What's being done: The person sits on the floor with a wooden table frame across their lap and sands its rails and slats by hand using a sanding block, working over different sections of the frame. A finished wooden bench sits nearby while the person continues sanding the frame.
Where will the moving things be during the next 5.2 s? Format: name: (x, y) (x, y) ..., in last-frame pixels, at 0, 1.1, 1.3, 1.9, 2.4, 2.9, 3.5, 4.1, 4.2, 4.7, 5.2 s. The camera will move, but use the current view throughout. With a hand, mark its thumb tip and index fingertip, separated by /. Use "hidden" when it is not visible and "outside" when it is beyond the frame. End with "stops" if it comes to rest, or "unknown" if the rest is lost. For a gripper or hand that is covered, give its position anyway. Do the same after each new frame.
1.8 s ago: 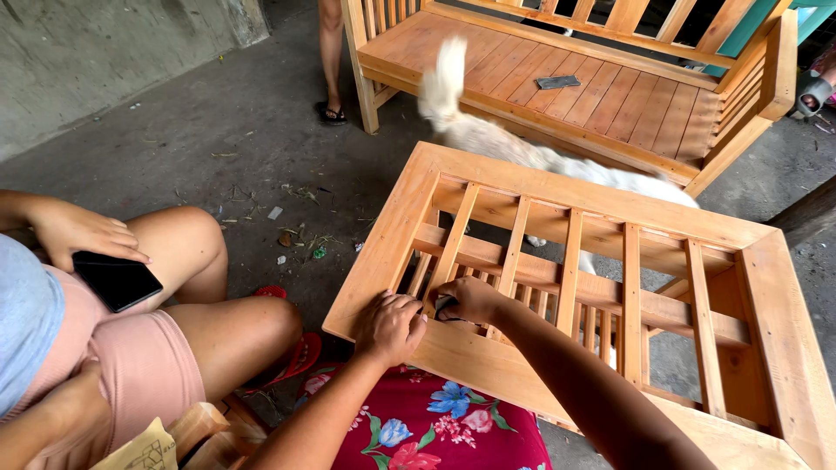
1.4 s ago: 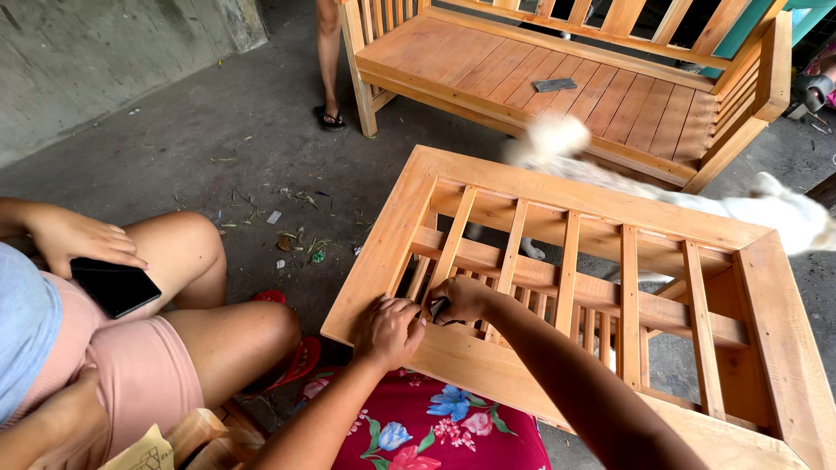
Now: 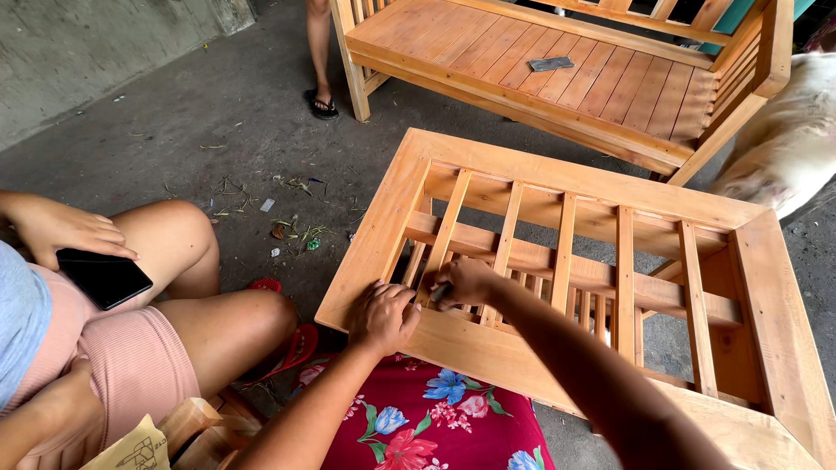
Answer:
small dark sanding block: (440, 292) (460, 301) (451, 296) (491, 281) (493, 308) (500, 315) (522, 321) (502, 311) (493, 310) (501, 315) (504, 315)
left hand: (416, 304)/(411, 296) (415, 305)/(411, 294) (400, 299)/(399, 272) (400, 301)/(405, 293) (412, 302)/(409, 289) (476, 344)/(463, 305) stops
right hand: (448, 311)/(444, 293) (463, 320)/(457, 299) (454, 318)/(452, 296) (499, 300)/(501, 285) (497, 325)/(492, 306) (505, 327)/(500, 311) (528, 337)/(515, 314) (506, 327)/(504, 313) (498, 323)/(497, 308) (504, 323)/(505, 314) (504, 328)/(499, 307)

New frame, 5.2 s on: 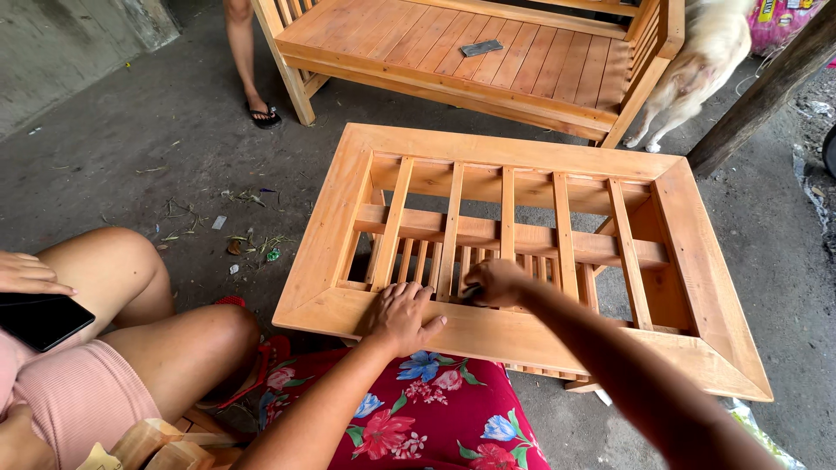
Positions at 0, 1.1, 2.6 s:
small dark sanding block: (470, 292) (476, 293) (448, 282)
right hand: (472, 305)/(465, 286) (482, 309)/(471, 290) (458, 301)/(448, 281)

